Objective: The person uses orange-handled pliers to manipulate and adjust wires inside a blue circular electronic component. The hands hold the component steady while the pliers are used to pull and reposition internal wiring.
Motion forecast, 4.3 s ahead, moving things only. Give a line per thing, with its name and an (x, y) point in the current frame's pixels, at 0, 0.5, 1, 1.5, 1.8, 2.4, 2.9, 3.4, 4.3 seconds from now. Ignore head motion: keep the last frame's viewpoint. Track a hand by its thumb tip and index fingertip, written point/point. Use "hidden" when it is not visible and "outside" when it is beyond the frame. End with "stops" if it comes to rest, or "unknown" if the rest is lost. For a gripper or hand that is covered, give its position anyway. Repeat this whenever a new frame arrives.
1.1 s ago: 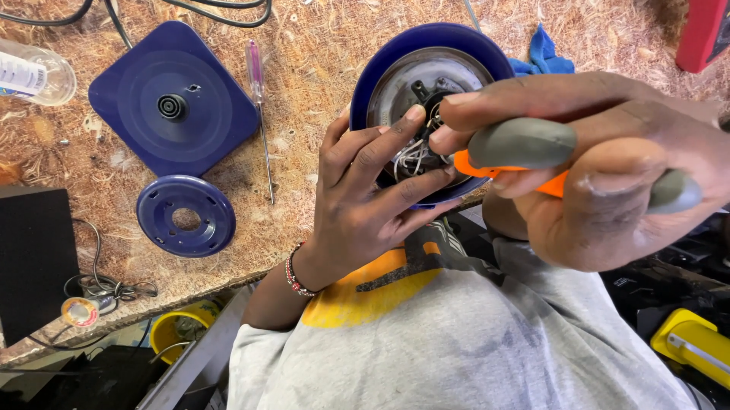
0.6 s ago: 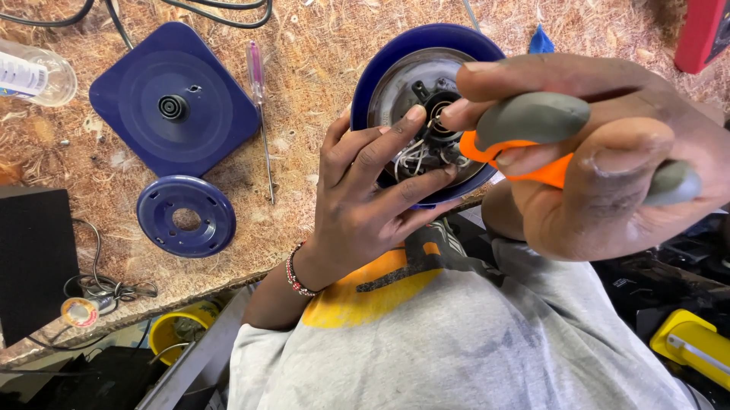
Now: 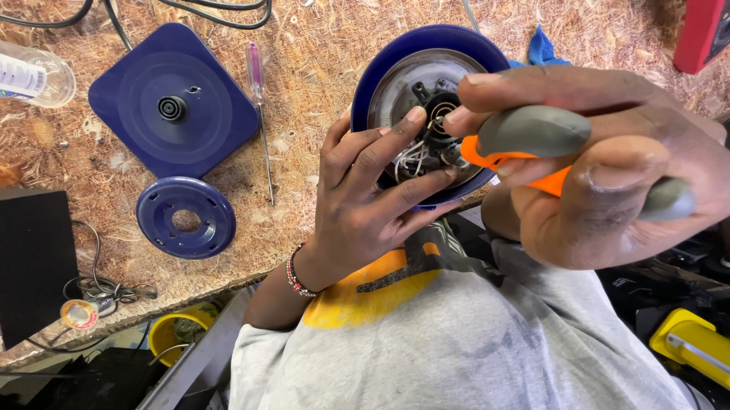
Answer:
orange and grey handled pliers: (534, 157) (532, 173) (534, 168) (520, 177) (528, 179) (506, 179) (504, 179) (522, 189) (524, 197)
right hand: (527, 177)/(532, 165) (623, 190)/(565, 176) (545, 183)/(510, 107) (581, 214)/(503, 141) (488, 141)/(482, 145) (572, 206)/(504, 200) (535, 210)/(450, 122) (494, 139)/(451, 178) (578, 249)/(498, 197)

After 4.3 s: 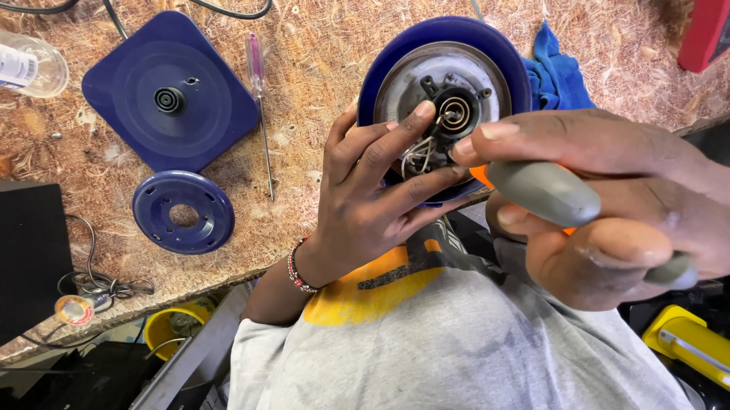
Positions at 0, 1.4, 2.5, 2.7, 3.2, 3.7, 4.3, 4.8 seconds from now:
orange and grey handled pliers: (541, 196) (541, 190) (557, 158) (570, 177) (555, 156) (552, 160) (545, 166) (564, 174)
right hand: (600, 252)/(512, 195) (678, 228)/(524, 196) (514, 209)/(577, 172) (655, 213)/(559, 103) (501, 180)/(520, 86) (519, 155)/(538, 114) (543, 132)/(513, 136) outside/(706, 216)

